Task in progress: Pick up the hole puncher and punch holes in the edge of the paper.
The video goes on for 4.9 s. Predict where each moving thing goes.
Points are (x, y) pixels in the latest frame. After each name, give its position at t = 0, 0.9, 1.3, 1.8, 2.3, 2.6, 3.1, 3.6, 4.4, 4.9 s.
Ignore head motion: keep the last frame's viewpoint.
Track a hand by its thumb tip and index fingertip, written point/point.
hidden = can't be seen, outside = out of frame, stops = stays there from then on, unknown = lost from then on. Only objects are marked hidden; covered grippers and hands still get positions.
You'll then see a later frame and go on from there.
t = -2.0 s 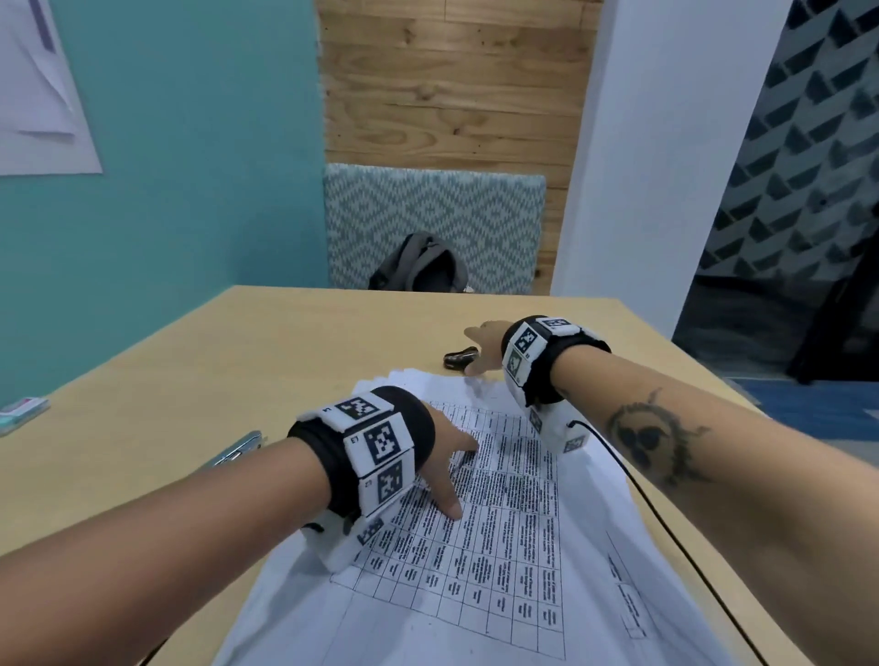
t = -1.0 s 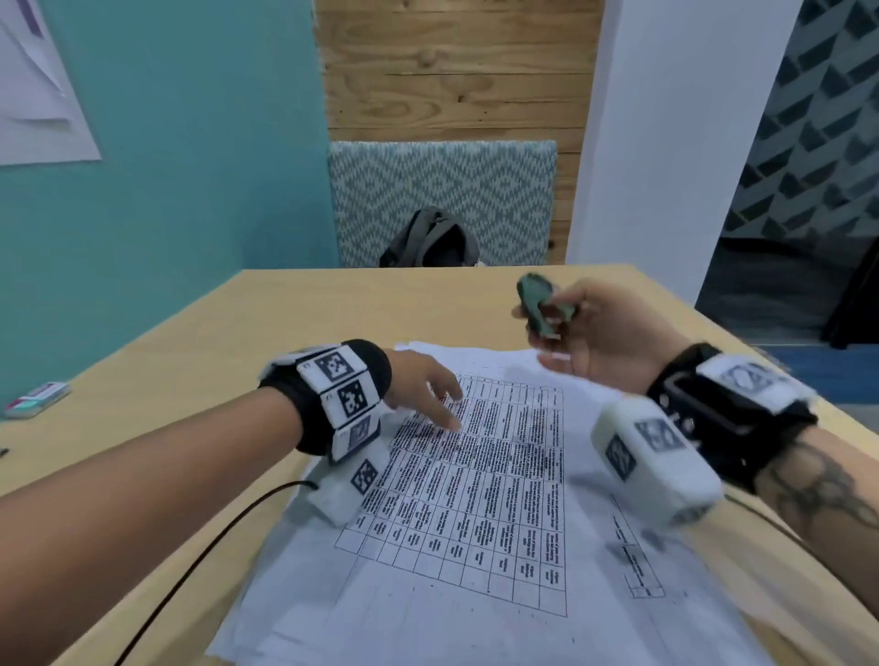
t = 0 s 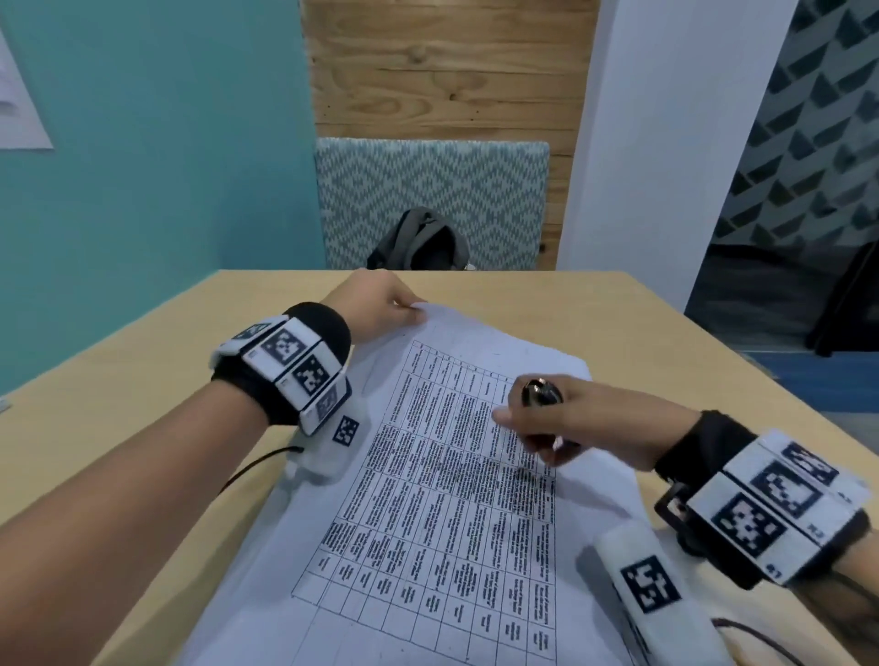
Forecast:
small black and metal puncher (claw-style): (540, 401) (538, 262) (552, 254) (592, 206) (446, 268) (438, 284) (426, 298) (422, 304) (433, 309) (441, 324)
printed paper sheets with a table: (446, 488) (454, 442) (450, 447) (417, 433) (408, 467) (411, 468) (391, 469) (398, 474) (414, 466) (419, 480)
left hand: (427, 310)/(417, 321) (477, 292)/(468, 243) (453, 263)/(453, 262) (425, 232)/(429, 246) (446, 273)/(442, 282) (411, 310)/(431, 276) (420, 285)/(448, 245) (432, 290)/(445, 245) (424, 333)/(455, 284) (440, 340)/(410, 346)
right hand: (488, 421)/(525, 426) (502, 270)/(522, 283) (506, 263)/(502, 265) (542, 196)/(543, 202) (433, 331)/(431, 284) (423, 342)/(428, 274) (411, 355)/(416, 264) (414, 352)/(418, 268) (416, 358)/(421, 301) (422, 372)/(423, 319)

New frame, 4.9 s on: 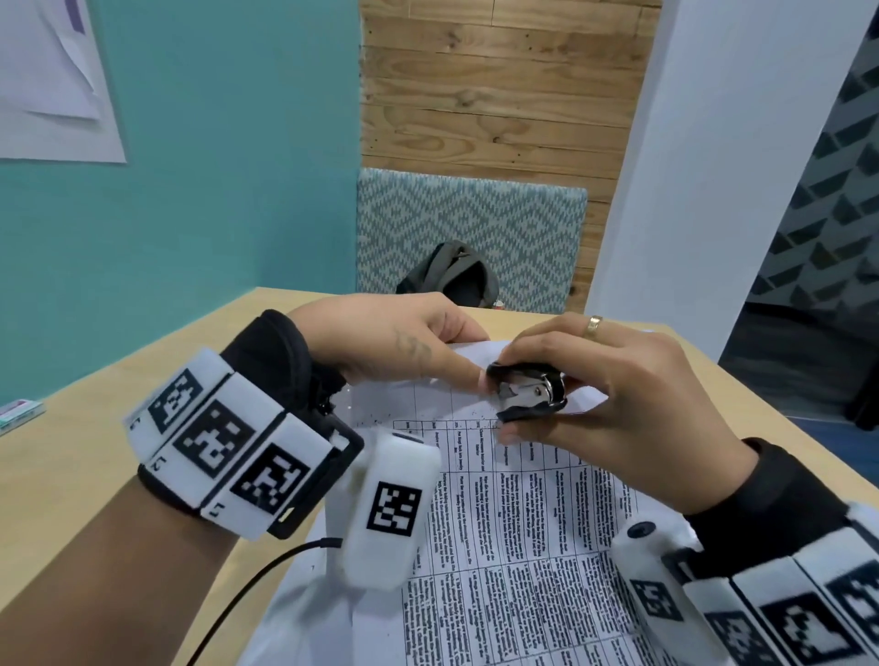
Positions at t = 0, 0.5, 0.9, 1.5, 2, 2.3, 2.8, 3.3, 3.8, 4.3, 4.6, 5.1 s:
small black and metal puncher (claw-style): (529, 390) (685, 262) (810, 251) (857, 566) (850, 542) outside outside (856, 627) (672, 485) (642, 484) (641, 492) (658, 484)
printed paper sheets with a table: (501, 577) (507, 486) (685, 174) (655, 435) (648, 412) (656, 359) (624, 532) (609, 586) (604, 618) (572, 608) (572, 611) (583, 607)
left hand: (515, 401)/(472, 400) (471, 291)/(453, 309) outside/(649, 25) (417, 329)/(440, 329) (437, 472)/(477, 318) (505, 363)/(503, 313) (472, 432)/(479, 452) (576, 463)/(562, 453) (618, 452)/(549, 466) (573, 441)/(550, 463) (576, 442)/(571, 468) (599, 499)/(614, 499)
right hand: (493, 435)/(496, 375) (618, 323)/(629, 261) (784, 286)/(779, 163) outside/(772, 534) outside/(754, 518) outside/(798, 400) outside/(830, 536) outside/(760, 589) (632, 557)/(622, 441) (606, 550)/(590, 446) (613, 543)/(587, 455) (615, 530)/(605, 461)

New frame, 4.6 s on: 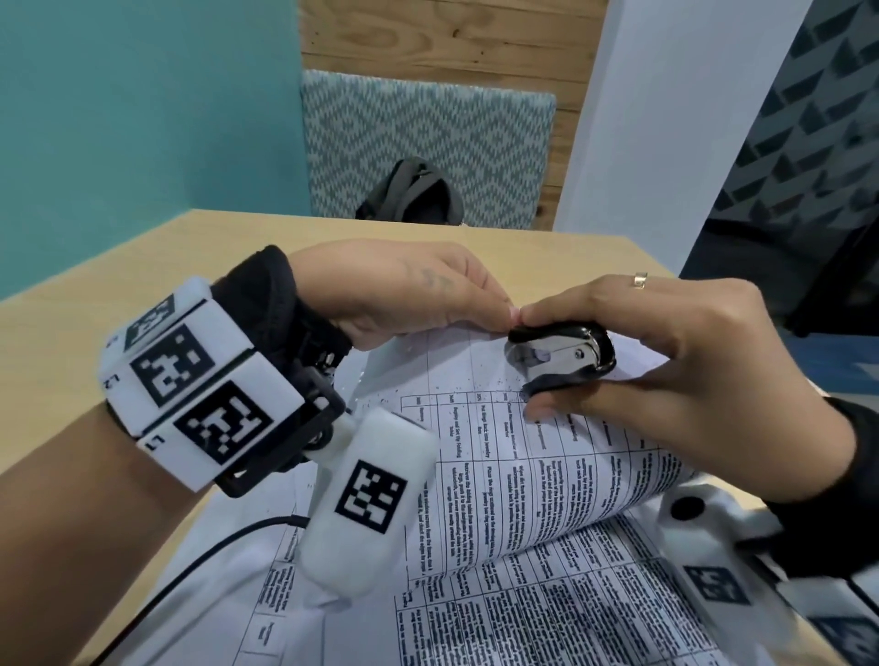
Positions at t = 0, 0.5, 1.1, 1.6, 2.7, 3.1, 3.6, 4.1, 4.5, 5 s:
small black and metal puncher (claw-style): (560, 357) (574, 344) (634, 283) (633, 286) (594, 317) (599, 317) (601, 316) (604, 318) (602, 323) (638, 279)
printed paper sheets with a table: (501, 481) (504, 470) (523, 434) (524, 433) (526, 462) (526, 459) (526, 457) (526, 459) (525, 458) (534, 442)
left hand: (509, 325)/(507, 354) (522, 371)/(540, 373) (552, 322)/(571, 326) (532, 326)/(519, 328) (551, 297)/(565, 322) (548, 300)/(572, 323) (550, 299)/(572, 322) (549, 303)/(571, 331) (552, 309)/(566, 332) (557, 307)/(577, 317)
right hand: (528, 405)/(512, 329) (527, 388)/(528, 331) (613, 364)/(595, 288) (573, 344)/(577, 267) (565, 361)/(548, 282) (569, 365)/(554, 289) (572, 368)/(553, 285) (571, 359)/(559, 293) (554, 351)/(564, 300) (571, 365)/(587, 273)

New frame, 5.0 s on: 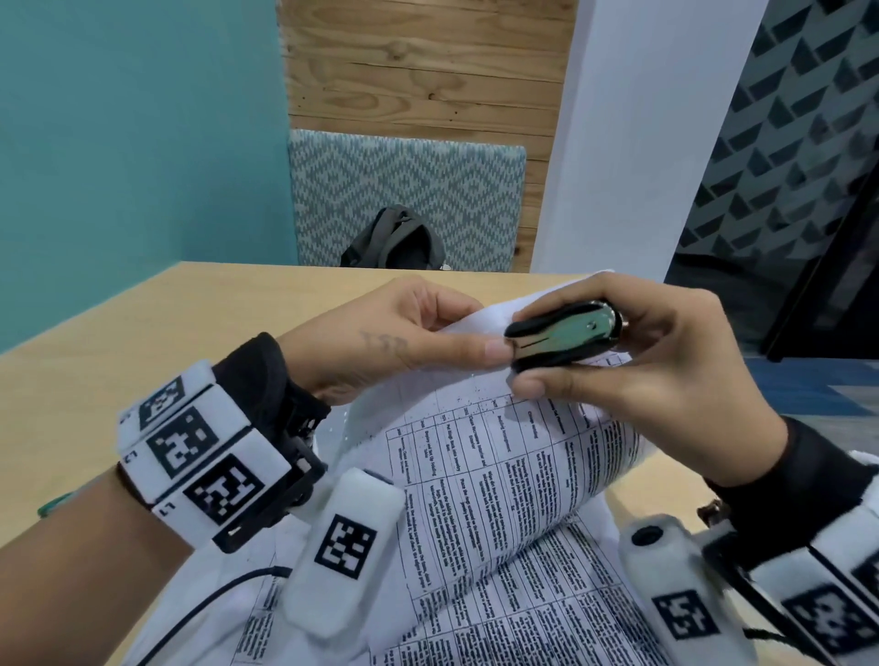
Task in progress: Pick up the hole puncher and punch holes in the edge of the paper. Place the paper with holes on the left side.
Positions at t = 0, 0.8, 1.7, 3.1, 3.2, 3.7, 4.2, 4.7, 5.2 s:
small black and metal puncher (claw-style): (564, 336) (585, 325) (619, 375) (520, 509) (517, 524) (514, 522) (527, 509) stops
printed paper sheets with a table: (488, 481) (477, 467) (478, 420) hidden outside (298, 509) outside outside outside
left hand: (503, 360)/(521, 367) (488, 358)/(479, 365) (491, 321)/(515, 289) (152, 417)/(143, 434) (160, 417)/(133, 425) (263, 405)/(245, 407) (40, 393)/outside outside (384, 450)/(379, 417)
right hand: (514, 411)/(525, 331) (530, 353)/(547, 305) (658, 443)/(568, 383) (541, 590)/(475, 503) (520, 601)/(485, 531) (513, 580)/(489, 553) (528, 583)/(520, 527) (540, 589)/(520, 542) (543, 603)/(506, 531)

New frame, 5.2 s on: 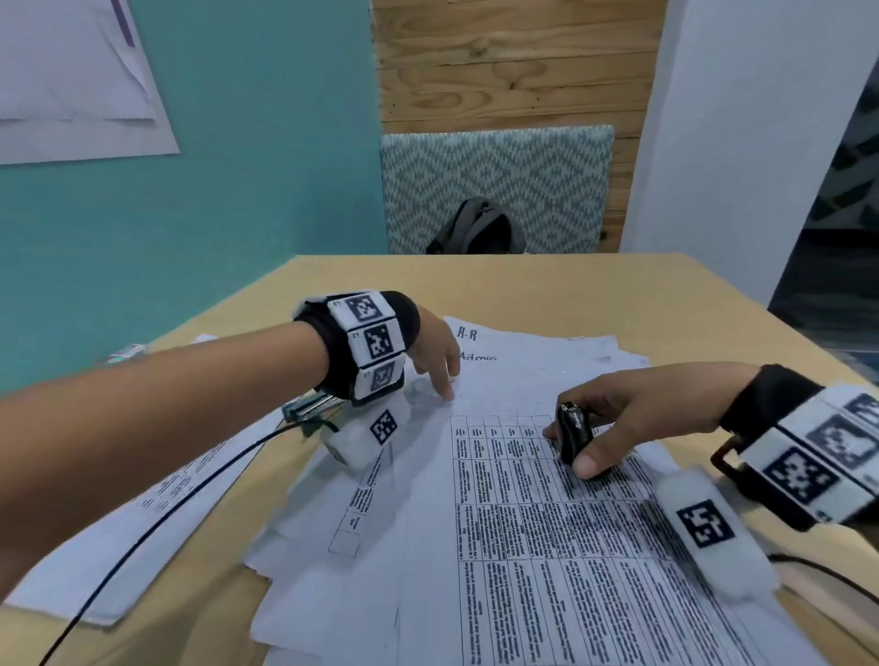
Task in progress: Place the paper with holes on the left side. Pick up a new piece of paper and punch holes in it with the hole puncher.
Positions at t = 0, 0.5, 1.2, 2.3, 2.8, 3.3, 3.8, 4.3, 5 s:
small black and metal puncher (claw-style): (574, 434) (585, 410) (639, 233) (656, 315) (631, 353) (558, 299) (554, 310) (559, 315) (559, 320)
printed paper sheets with a table: (549, 536) (549, 536) (538, 342) (512, 305) (515, 361) (515, 375) stops
left hand: (457, 393)/(454, 371) (458, 391)/(449, 384) (450, 211)/(422, 171) (426, 245)/(448, 257) (533, 296)/(525, 297) (535, 300)/(548, 290) (525, 308)/(558, 288) (528, 306)/(566, 291) (534, 327)/(549, 313)
right hand: (575, 486)/(557, 456) (577, 459)/(567, 432) (652, 240)/(609, 243) (669, 358)/(622, 318) (632, 389)/(598, 353) (535, 335)/(532, 276) (536, 344)/(530, 292) (545, 351)/(536, 303) (536, 344)/(547, 310)

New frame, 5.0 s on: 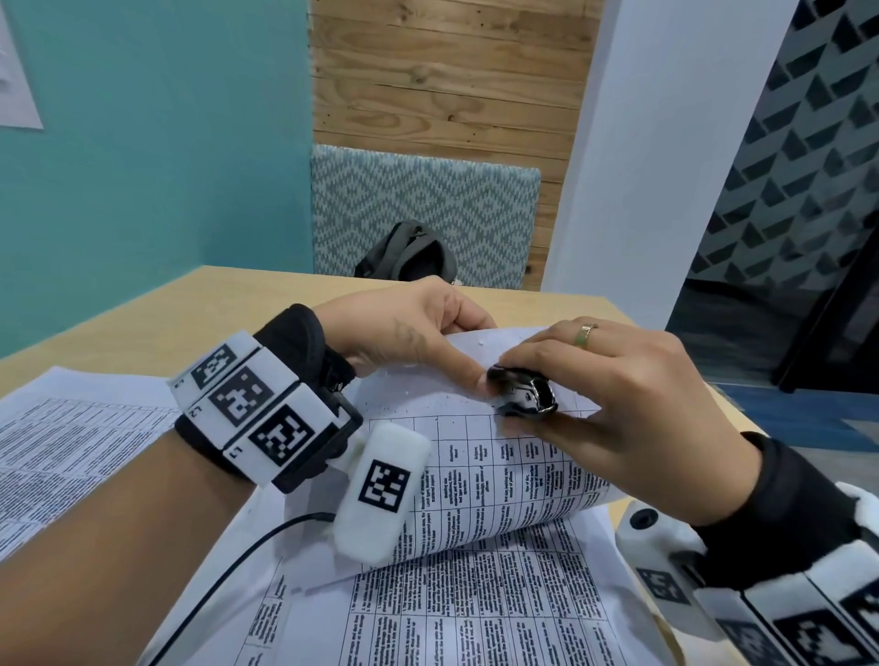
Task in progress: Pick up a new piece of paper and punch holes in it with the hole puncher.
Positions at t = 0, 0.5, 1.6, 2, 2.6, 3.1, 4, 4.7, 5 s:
small black and metal puncher (claw-style): (522, 391) (541, 367) (566, 348) (573, 353) (583, 334) (564, 360) (559, 380) (588, 331) (594, 331)
printed paper sheets with a table: (474, 467) (475, 455) (485, 458) (484, 458) (484, 455) (491, 473) (500, 483) (495, 472) (495, 465)
left hand: (495, 397)/(509, 379) (501, 381)/(518, 364) (514, 379)/(531, 321) (519, 378)/(534, 319) (513, 370)/(522, 331) (512, 382)/(538, 370) (524, 406)/(534, 389) (512, 376)/(536, 363) (530, 357)/(557, 348)
right hand: (497, 419)/(508, 377) (506, 407)/(512, 355) (522, 416)/(532, 352) (531, 403)/(535, 336) (544, 380)/(546, 310) (546, 402)/(529, 334) (535, 406)/(531, 361) (566, 387)/(552, 336) (572, 390)/(562, 333)

